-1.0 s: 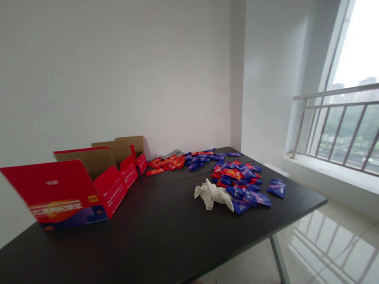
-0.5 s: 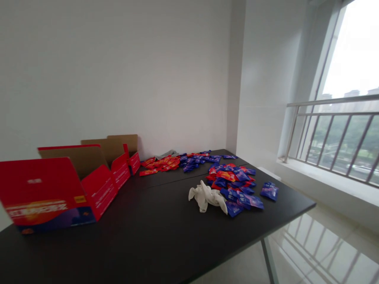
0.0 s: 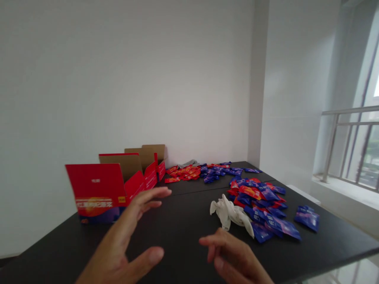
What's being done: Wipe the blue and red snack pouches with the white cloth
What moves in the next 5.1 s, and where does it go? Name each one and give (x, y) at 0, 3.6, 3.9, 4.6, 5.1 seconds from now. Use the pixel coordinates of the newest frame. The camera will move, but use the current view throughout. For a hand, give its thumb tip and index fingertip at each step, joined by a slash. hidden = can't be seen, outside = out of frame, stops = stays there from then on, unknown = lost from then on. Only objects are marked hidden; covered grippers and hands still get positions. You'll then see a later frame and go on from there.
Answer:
white cloth: (230, 214) (209, 205) (204, 211) (193, 223) (206, 214)
left hand: (161, 239)/(155, 200) (187, 230)/(185, 231) (188, 230)/(186, 234) (183, 234)/(186, 233) (183, 225)/(183, 226)
right hand: (218, 247)/(204, 233) (209, 207)/(209, 200) (202, 218)/(200, 210) (195, 234)/(196, 225) (207, 217)/(207, 212)

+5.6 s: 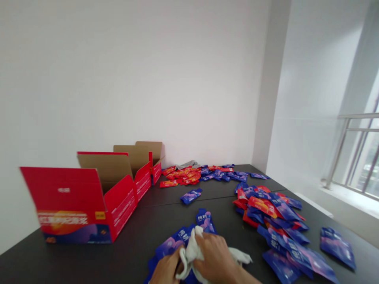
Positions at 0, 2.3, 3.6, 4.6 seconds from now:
white cloth: (195, 252) (217, 245) (243, 258) (243, 258)
blue snack pouch: hidden (199, 260) (209, 232) (278, 214)
blue snack pouch: (172, 245) (172, 245) (172, 245) (182, 246)
right hand: (200, 259)/(198, 246) (213, 246)/(212, 239) (214, 233)/(216, 237) (224, 260)/(212, 231)

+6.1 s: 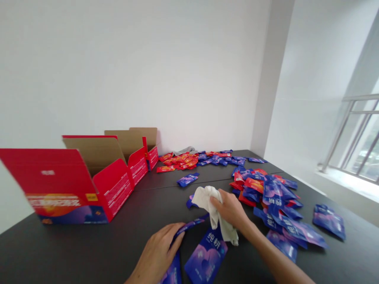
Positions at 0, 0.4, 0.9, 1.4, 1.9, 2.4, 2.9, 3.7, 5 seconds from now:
white cloth: (214, 208) (194, 226) (200, 227) (223, 214) (233, 207) (233, 207) (233, 207) (233, 207) (201, 226)
blue snack pouch: (189, 226) (177, 239) (184, 243) (187, 228) (190, 225) (230, 194) (278, 185) (274, 183) hidden
blue snack pouch: (207, 257) (207, 257) (207, 257) (207, 257) (207, 257) (207, 257) (207, 257) (205, 237) (186, 229)
left hand: (183, 236)/(187, 228) (182, 230)/(186, 232) (180, 235)/(185, 236) (177, 229)/(180, 229) (174, 233)/(181, 226) (179, 232)/(180, 215) (172, 224)/(174, 213) (186, 239)/(190, 229) (186, 234)/(184, 243)
right hand: (213, 198)/(218, 203) (192, 227)/(194, 220) (196, 231)/(200, 224) (220, 203)/(223, 204) (200, 216)/(200, 224) (233, 185)/(236, 182) (282, 186)/(287, 186) (213, 258)/(210, 229) (203, 220)/(203, 215)

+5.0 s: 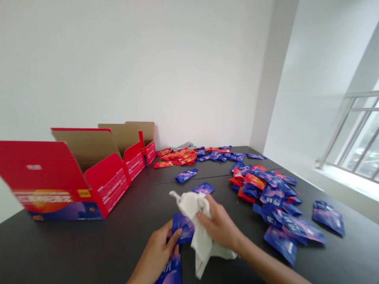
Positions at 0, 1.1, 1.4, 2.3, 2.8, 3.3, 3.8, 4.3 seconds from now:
white cloth: (200, 226) (217, 219) (219, 219) (224, 221) (228, 219) stops
blue snack pouch: (184, 228) (190, 219) (198, 233) (198, 227) (189, 220) (271, 178) (268, 178) hidden
left hand: (184, 231)/(182, 240) (179, 231)/(182, 230) (182, 242)/(188, 244) (177, 240)/(179, 236) (175, 226)/(172, 228) (174, 226)/(173, 214) (166, 220)/(165, 210) (170, 222)/(169, 213)
right hand: (201, 217)/(201, 212) (212, 213)/(211, 208) unknown

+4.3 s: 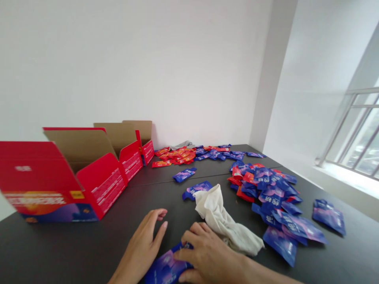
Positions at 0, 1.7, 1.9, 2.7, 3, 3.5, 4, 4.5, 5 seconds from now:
white cloth: (224, 221) (203, 239) (206, 238) (212, 236) (208, 221) (191, 250) (209, 241) (210, 250) (211, 257)
blue snack pouch: (167, 266) (176, 225) (175, 225) (185, 220) (181, 220) (184, 220) (184, 218) (192, 238) (197, 230)
left hand: (166, 222)/(166, 213) (183, 235)/(182, 242) (182, 236)/(181, 246) (183, 233)/(180, 246) (181, 232)/(180, 244) (180, 240)/(181, 244) (180, 235)/(181, 244) (179, 250)/(182, 259) (181, 253)/(189, 252)
right hand: outside/(177, 260) (192, 232)/(184, 222) unknown

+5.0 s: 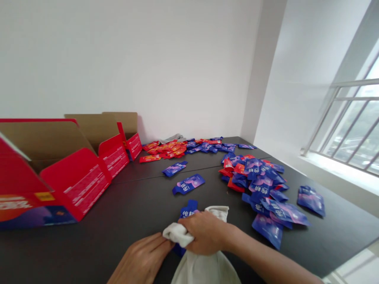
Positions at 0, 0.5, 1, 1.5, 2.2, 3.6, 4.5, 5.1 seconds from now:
white cloth: (200, 251) (223, 229) (223, 229) (223, 229) (223, 229) (225, 229) (183, 249) (195, 236)
blue snack pouch: (185, 225) (165, 216) (217, 172) (250, 167) hidden hidden hidden hidden
blue snack pouch: (189, 185) (189, 185) (189, 185) (189, 185) (182, 189) (157, 215) (173, 225) (171, 222)
left hand: (168, 250)/(178, 247) (148, 231)/(148, 228) (160, 229)/(159, 214) (157, 229)/(159, 215) (149, 227)/(155, 213) (150, 219)/(153, 221) (163, 234)/(165, 240) (165, 232)/(167, 229)
right hand: (188, 241)/(185, 232) (192, 238)/(185, 198) (221, 171)/(223, 179) (254, 172)/(257, 170) (190, 192)/(188, 181) (219, 218)/(213, 198) (178, 236)/(171, 227) (188, 224)/(182, 213)

